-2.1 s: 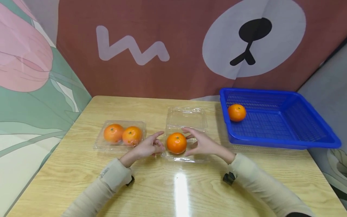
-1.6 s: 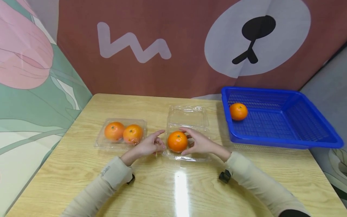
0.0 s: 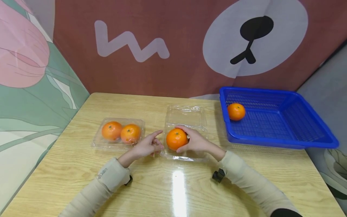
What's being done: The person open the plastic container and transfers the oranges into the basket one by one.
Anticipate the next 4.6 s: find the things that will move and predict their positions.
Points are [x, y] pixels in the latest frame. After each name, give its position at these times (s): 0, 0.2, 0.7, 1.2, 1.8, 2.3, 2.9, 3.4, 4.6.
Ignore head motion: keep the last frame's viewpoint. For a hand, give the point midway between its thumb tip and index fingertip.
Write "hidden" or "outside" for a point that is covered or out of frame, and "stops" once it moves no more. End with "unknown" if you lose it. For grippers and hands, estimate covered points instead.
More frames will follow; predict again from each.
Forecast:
orange: [177, 139] [177, 139] [179, 136] [181, 132] [184, 130] [188, 126] [197, 121] [205, 119] [226, 116]
right hand: [177, 139] [177, 138] [179, 135] [181, 132] [183, 129] [188, 125] [197, 120] [205, 118] [226, 114]

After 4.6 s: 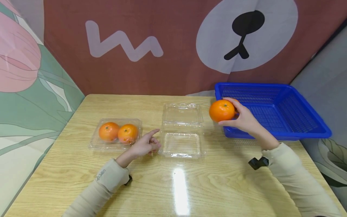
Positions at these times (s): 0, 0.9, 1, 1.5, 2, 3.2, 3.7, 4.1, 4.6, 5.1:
orange: [222, 112] [235, 109] [236, 109] [239, 113] [238, 117] [236, 121] stops
right hand: [222, 110] [236, 108] [237, 108] [241, 113] [239, 117] [239, 122] [238, 121] [238, 120] [241, 119] [241, 116]

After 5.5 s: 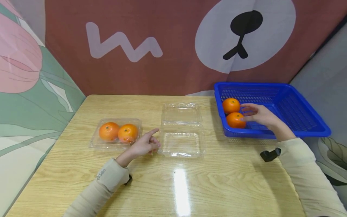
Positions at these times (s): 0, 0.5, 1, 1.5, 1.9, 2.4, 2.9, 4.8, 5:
clear plastic clamshell container: [182, 130] [182, 130] [182, 130] [182, 130] [182, 130] [182, 130] [182, 130] [181, 124] [180, 120]
left hand: [160, 137] [160, 137] [160, 137] [161, 137] [160, 137] [161, 137] [161, 137] [158, 126] [157, 124]
right hand: [242, 112] [241, 107] [240, 106] [234, 105] [229, 107] [219, 115] [211, 126] unknown

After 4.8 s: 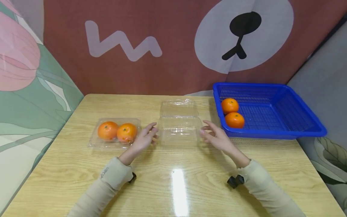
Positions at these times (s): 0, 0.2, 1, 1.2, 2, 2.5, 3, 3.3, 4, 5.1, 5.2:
clear plastic clamshell container: [180, 124] [179, 120] [179, 117] stops
left hand: [157, 125] [156, 123] [153, 131] [149, 133] [132, 138] [119, 138] stops

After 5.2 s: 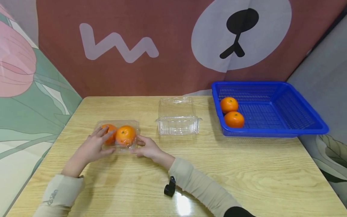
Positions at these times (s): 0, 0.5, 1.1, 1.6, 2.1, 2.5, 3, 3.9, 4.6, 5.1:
left hand: [115, 141] [116, 140] [117, 139] [117, 139] [115, 138] [114, 141] [112, 137] [110, 137] [97, 124] [89, 117]

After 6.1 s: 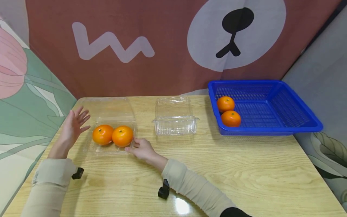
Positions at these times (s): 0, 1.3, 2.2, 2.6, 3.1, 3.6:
left hand: [79, 108] [84, 115] [86, 128] [91, 134] [91, 138] [91, 137]
right hand: [129, 144] [129, 143] [129, 143] [129, 143] [130, 143] [133, 136]

